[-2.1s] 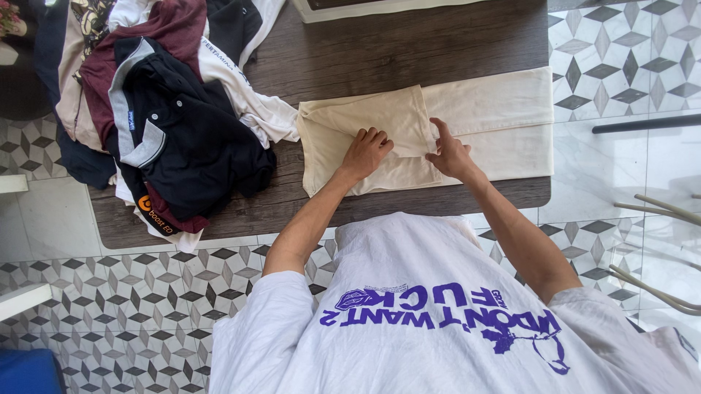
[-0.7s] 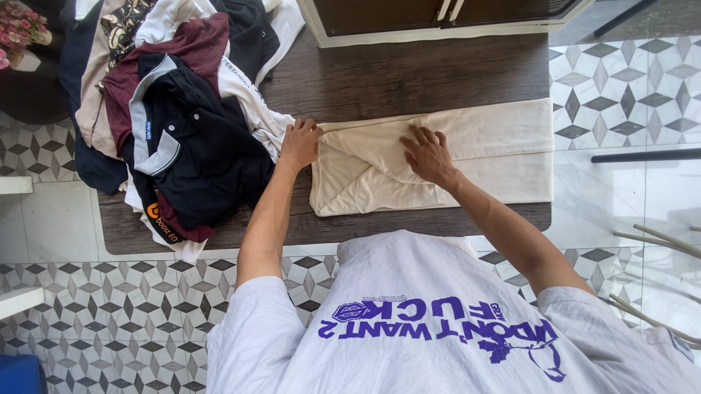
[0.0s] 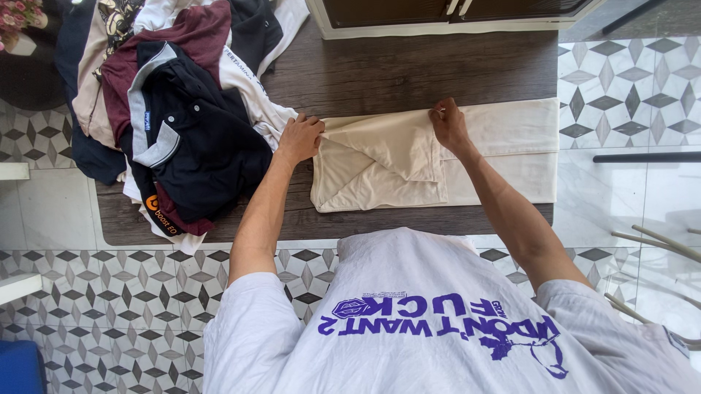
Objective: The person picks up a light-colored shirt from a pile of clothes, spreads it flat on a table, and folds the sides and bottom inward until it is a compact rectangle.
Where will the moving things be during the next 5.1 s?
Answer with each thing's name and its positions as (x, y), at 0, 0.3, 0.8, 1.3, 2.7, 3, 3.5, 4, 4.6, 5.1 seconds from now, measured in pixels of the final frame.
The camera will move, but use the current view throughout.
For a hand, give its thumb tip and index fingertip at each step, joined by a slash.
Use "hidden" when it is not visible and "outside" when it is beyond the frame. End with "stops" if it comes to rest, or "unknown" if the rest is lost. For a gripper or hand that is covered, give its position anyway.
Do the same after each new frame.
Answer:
cream T-shirt: (435, 155) (434, 157) (434, 158) (431, 157) (429, 156) stops
left hand: (315, 139)/(320, 131) (318, 133)/(321, 128) (322, 131)/(320, 127) (369, 155)/(362, 129) (378, 177)/(373, 150) (354, 178)/(348, 150) (385, 174)/(380, 148) (406, 159)/(403, 136) (428, 152)/(428, 126) (450, 132)/(447, 117)
right hand: (433, 112)/(438, 110) (433, 115)/(440, 110) (433, 115)/(445, 110) (402, 161)/(405, 137) (413, 165)/(418, 139) (448, 164)/(457, 141) (446, 163)/(455, 140) (498, 139)/(514, 122) (508, 123)/(520, 102) (544, 137)/(565, 124)

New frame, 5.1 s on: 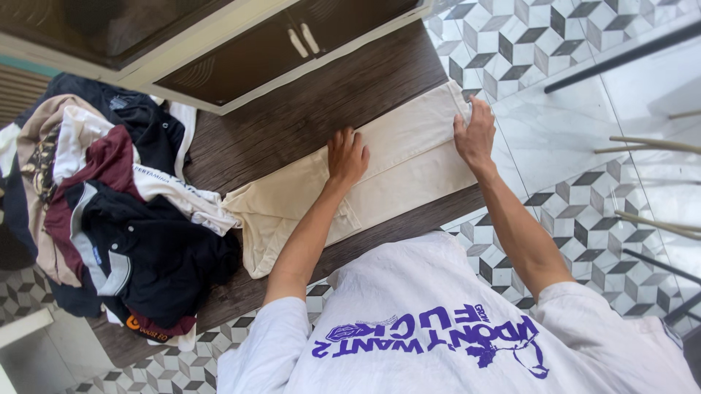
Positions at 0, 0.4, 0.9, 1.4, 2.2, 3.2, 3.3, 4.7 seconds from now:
cream T-shirt: (354, 182) (346, 187) (343, 187) (349, 184) (344, 186) (327, 187) (327, 186) (318, 187)
left hand: (367, 149)/(359, 137) (422, 120)/(420, 99) (432, 112)/(430, 100) (444, 100)/(444, 98) (381, 88)/(389, 89) (324, 146)/(328, 139) (323, 148)/(326, 141) (351, 170)/(333, 149)
right hand: (457, 116)/(472, 96) (471, 170)/(490, 160) (459, 185)/(473, 187) (477, 180)/(475, 179) (427, 179)/(426, 176) (362, 223)/(359, 216) (360, 225)/(358, 218) (375, 171)/(382, 142)

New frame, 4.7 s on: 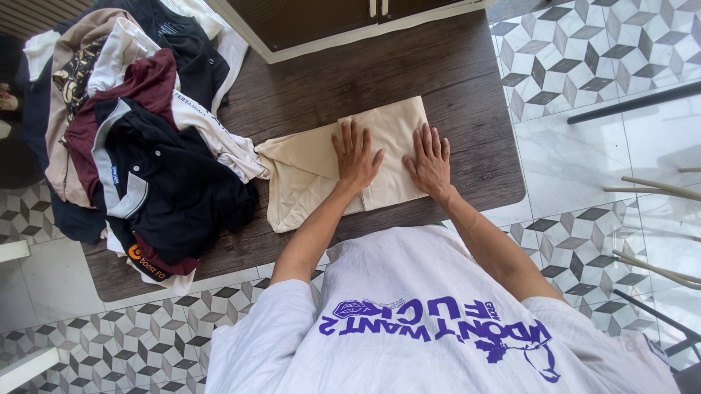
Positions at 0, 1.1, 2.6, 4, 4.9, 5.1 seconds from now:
cream T-shirt: (345, 162) (350, 169) (365, 160) (371, 158) stops
left hand: (382, 151)/(369, 127) (418, 109)/(412, 101) (441, 137)/(444, 107) (442, 133)/(428, 97) (413, 170)/(395, 140) (414, 172)/(397, 141)
right hand: (404, 157)/(417, 130) (427, 167)/(435, 161) (434, 156)/(454, 135) (448, 180)/(461, 159) (442, 122)/(451, 93) (424, 121)/(427, 93)

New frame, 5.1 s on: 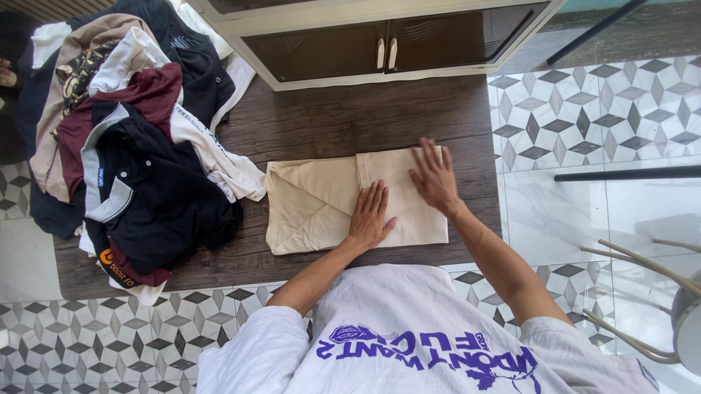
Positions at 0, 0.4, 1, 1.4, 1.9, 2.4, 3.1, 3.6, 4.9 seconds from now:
cream T-shirt: (357, 202) (354, 199) (351, 198) (353, 195) (378, 186) (378, 193) (337, 193) stops
left hand: (396, 218)/(383, 186) (393, 231)/(387, 196) (371, 212)/(360, 182) (375, 208)/(362, 179) (401, 203)/(389, 173) (394, 198)/(391, 176) (339, 173)/(372, 173) (320, 195)/(333, 182) (307, 203)/(292, 190)
right hand: (411, 171)/(417, 145) (385, 180)/(379, 157) (423, 183)/(441, 163) (428, 185)/(443, 179) (456, 172)/(459, 172) (443, 177)/(445, 171) (334, 189)/(347, 173) (302, 195)/(315, 182) (350, 209)/(348, 186)

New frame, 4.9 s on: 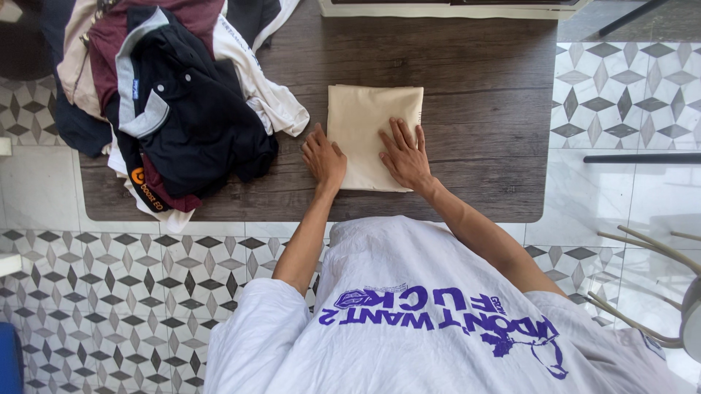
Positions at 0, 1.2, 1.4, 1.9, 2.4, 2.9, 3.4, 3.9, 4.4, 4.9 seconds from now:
cream T-shirt: (375, 137) (383, 143) (388, 146) (390, 144) (392, 144) (392, 143) (395, 141) (396, 148) (399, 150) (398, 144)
left hand: (338, 144)/(323, 129) (341, 147)/(328, 135) (340, 142)/(335, 133) (346, 116)/(336, 113) (342, 112)/(340, 106) (379, 139)/(368, 113) (389, 147)/(366, 120) (392, 135)/(383, 108) (386, 131)/(360, 105) (390, 151)/(372, 124)
right hand: (383, 154)/(383, 130) (433, 128)/(440, 128) (442, 138)/(447, 139) (441, 150)/(446, 144) (434, 117)/(440, 120) (424, 129)/(432, 104) (412, 141)/(427, 115) (392, 132)/(393, 107) (422, 120)/(444, 95) (400, 153)/(409, 125)

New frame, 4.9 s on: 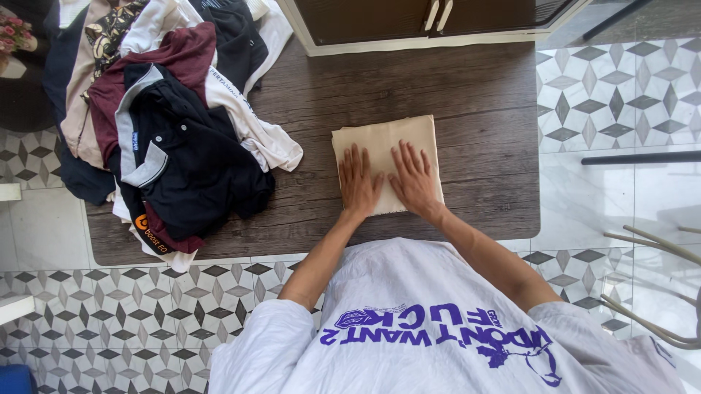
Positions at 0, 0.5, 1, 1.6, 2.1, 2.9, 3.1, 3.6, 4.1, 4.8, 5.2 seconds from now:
cream T-shirt: (388, 165) (386, 167) (385, 161) (383, 165) (385, 163) (382, 156) (381, 152) (365, 142) (384, 147) stops
left hand: (380, 172)/(361, 147) (371, 186)/(353, 160) (389, 198)/(381, 172) (370, 217)/(356, 183) (358, 213)/(357, 195) (335, 184)/(371, 175) (346, 177)/(375, 170) (353, 159)/(381, 150) (363, 148)/(339, 135) (347, 139)/(336, 139) (345, 124)/(338, 119)
right hand: (390, 174)/(397, 146) (402, 184)/(404, 159) (392, 195)/(391, 170) (414, 202)/(420, 174) (388, 214)/(391, 180) (374, 187)/(368, 161) (375, 176)/(371, 149) (390, 158)/(393, 147) (429, 150)/(424, 149) (425, 156)/(438, 149) (431, 151)/(435, 154)

